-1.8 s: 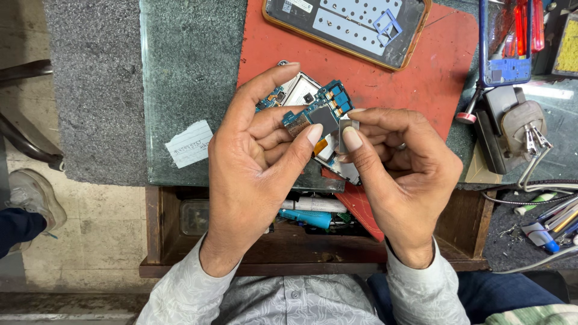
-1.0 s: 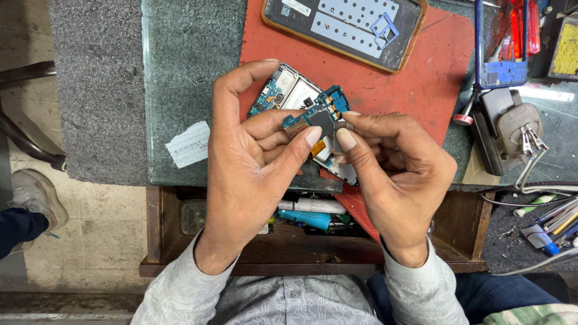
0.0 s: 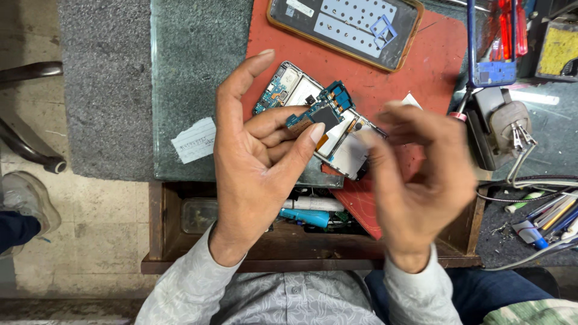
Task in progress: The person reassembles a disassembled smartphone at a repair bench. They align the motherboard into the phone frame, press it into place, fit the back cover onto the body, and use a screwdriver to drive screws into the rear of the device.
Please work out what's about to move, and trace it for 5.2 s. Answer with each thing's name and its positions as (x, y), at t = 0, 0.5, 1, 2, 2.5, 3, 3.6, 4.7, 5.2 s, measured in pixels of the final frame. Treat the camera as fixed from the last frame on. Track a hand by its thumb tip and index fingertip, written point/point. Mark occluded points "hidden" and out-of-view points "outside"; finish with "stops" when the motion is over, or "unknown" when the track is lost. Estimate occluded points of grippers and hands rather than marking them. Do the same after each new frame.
blue phone motherboard: (322, 110) (327, 115) (330, 118) (312, 103) (314, 106) (311, 110) (313, 112) (311, 113) (313, 108)
silver razor blade: (411, 102) (411, 102) (411, 102) (408, 105) (363, 125) (340, 133) (336, 137) (331, 137) (337, 131)
left hand: (314, 132)/(261, 58) (319, 137)/(268, 73) (322, 135)/(271, 72) (298, 120)/(285, 70) (311, 127)/(299, 72) (310, 129)/(299, 82) (309, 130)/(297, 80) (309, 131)/(290, 73) (306, 123)/(272, 58)
right hand: (370, 129)/(397, 108) (348, 135)/(380, 123) (345, 136)/(401, 141) (406, 123)/(425, 110) (370, 129)/(375, 109) (346, 131)/(357, 108) (342, 134)/(353, 122) (338, 133)/(344, 123) (344, 128)/(349, 114)

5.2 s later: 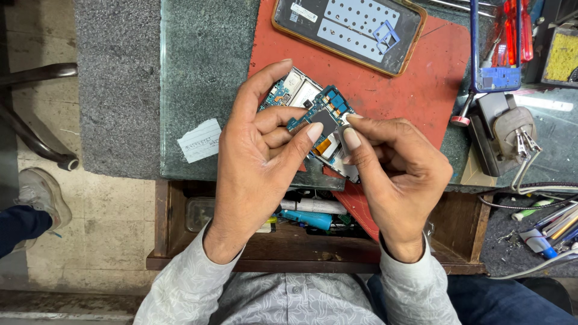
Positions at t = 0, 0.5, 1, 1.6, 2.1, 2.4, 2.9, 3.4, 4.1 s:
blue phone motherboard: (322, 115) (319, 116) (320, 116) (328, 117) (327, 116) (316, 105) (313, 107) (316, 110) (325, 112)
silver razor blade: (345, 138) (340, 143) (338, 144) (347, 147) (348, 146) (399, 126) hidden hidden (407, 124)
left hand: (314, 129)/(282, 65) (314, 132)/(282, 69) (316, 131)/(280, 67) (322, 133)/(286, 66) (330, 139)/(328, 88) (317, 131)/(311, 81) (320, 129)/(316, 79) (323, 137)/(325, 80) (320, 138)/(325, 83)
right hand: (352, 135)/(357, 120) (349, 138)/(359, 132) (345, 137)/(355, 131) (351, 128)/(375, 122) (350, 124)/(371, 122) (405, 111)/(412, 104) (338, 120)/(335, 110) (353, 111)/(347, 108) (428, 69)/(434, 68)

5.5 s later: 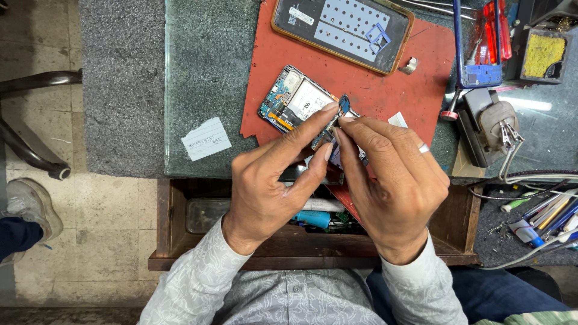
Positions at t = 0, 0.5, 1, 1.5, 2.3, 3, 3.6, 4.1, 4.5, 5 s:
blue phone motherboard: (333, 121) (336, 121) (332, 124) (332, 121) (325, 122) (346, 146) (307, 105) (299, 102) (319, 115) (351, 144)
small dark tape scrap: hidden hidden hidden (351, 124) (431, 119) (429, 108) stops
left hand: (326, 148)/(329, 105) (326, 149)/(330, 108) (316, 144)/(320, 101) (314, 136)/(315, 90) (308, 139)/(305, 95) (332, 167)/(342, 128) (293, 127)/(275, 75) (285, 119)/(269, 68) (305, 135)/(284, 77) (338, 166)/(345, 114)
right hand: (341, 132)/(350, 119) (338, 129)/(348, 119) (344, 131)/(356, 131) (358, 134)/(367, 130) (437, 127)/(443, 133) (436, 127)/(434, 124) (424, 128)/(438, 116) (411, 159)/(414, 148) (425, 159)/(416, 147) (428, 160)/(419, 156)

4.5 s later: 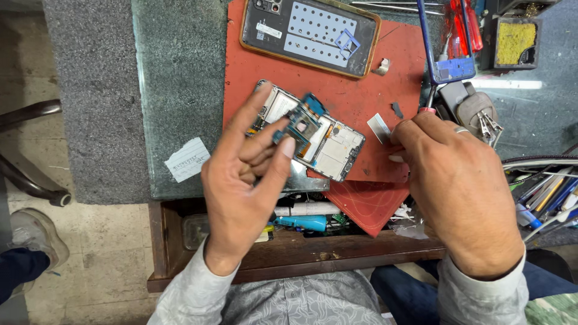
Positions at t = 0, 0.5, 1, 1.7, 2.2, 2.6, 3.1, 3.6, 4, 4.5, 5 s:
blue phone motherboard: (301, 123) (332, 148) (325, 133) (318, 111) (316, 109) (317, 111) (325, 117) (298, 106) (312, 97) stops
left hand: (289, 144)/(262, 89) (325, 170)/(323, 121) (312, 159)/(297, 111) (293, 127)/(273, 70) (290, 116)/(266, 54) (293, 119)/(269, 56) (300, 123)/(282, 61) (261, 118)/(247, 62) (236, 114)/(228, 72) (193, 115)/(183, 85) (153, 125)/(132, 105)
right hand: (412, 154)/(402, 143) (415, 154)/(405, 151) (406, 144)/(408, 148) (448, 215)/(463, 182) (387, 194)/(423, 101) (316, 142)/(344, 53) (327, 154)/(343, 68) (361, 153)/(366, 101) (377, 152)/(389, 88) (406, 112)/(396, 81) (373, 30)/(363, 26)

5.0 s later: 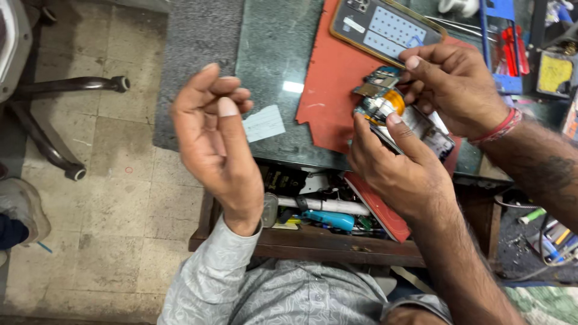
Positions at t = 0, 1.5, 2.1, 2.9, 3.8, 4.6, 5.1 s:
left hand: (225, 102)/(215, 80) (244, 108)/(230, 83) (247, 108)/(234, 81) (247, 108)/(237, 80) (249, 108)/(239, 80) (272, 110)/(268, 83) (374, 136)/(353, 79)
right hand: (413, 62)/(403, 58) (430, 93)/(426, 82) (434, 92)/(438, 83) (432, 93)/(437, 85) (441, 97)/(432, 84) (458, 120)/(402, 114) (450, 147)/(451, 123)

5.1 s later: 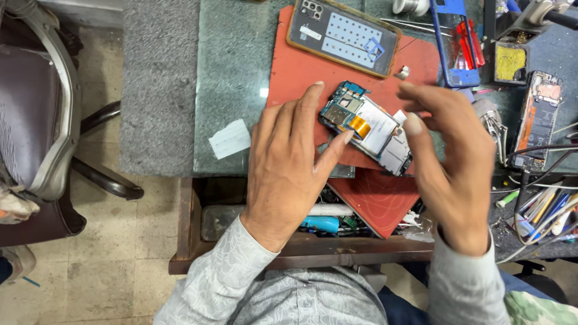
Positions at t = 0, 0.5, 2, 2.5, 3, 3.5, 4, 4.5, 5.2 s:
blue phone motherboard: (341, 106) (342, 113) (359, 155) (370, 154) (385, 165) (380, 156) (381, 142) (389, 83) (349, 79)
open phone frame with battery: (368, 129) (368, 129) (368, 129) (368, 129) (368, 129) (368, 129) (378, 139) (379, 125) (358, 115)
left hand: (345, 137)/(316, 84) (329, 146)/(322, 94) (326, 173)/(326, 132) (345, 177)/(341, 133) (357, 189)/(377, 156) (343, 173)/(364, 108) (341, 159)/(359, 105) (361, 121)/(355, 96) (348, 129)/(335, 86)
right hand: (419, 140)/(417, 117) (373, 126)/(368, 99) (380, 161)/(382, 148) (387, 152)/(387, 137) (406, 170)/(401, 146) (370, 192)/(414, 140) (374, 174)/(410, 123) (419, 127)/(457, 67) (377, 113)/(393, 88)

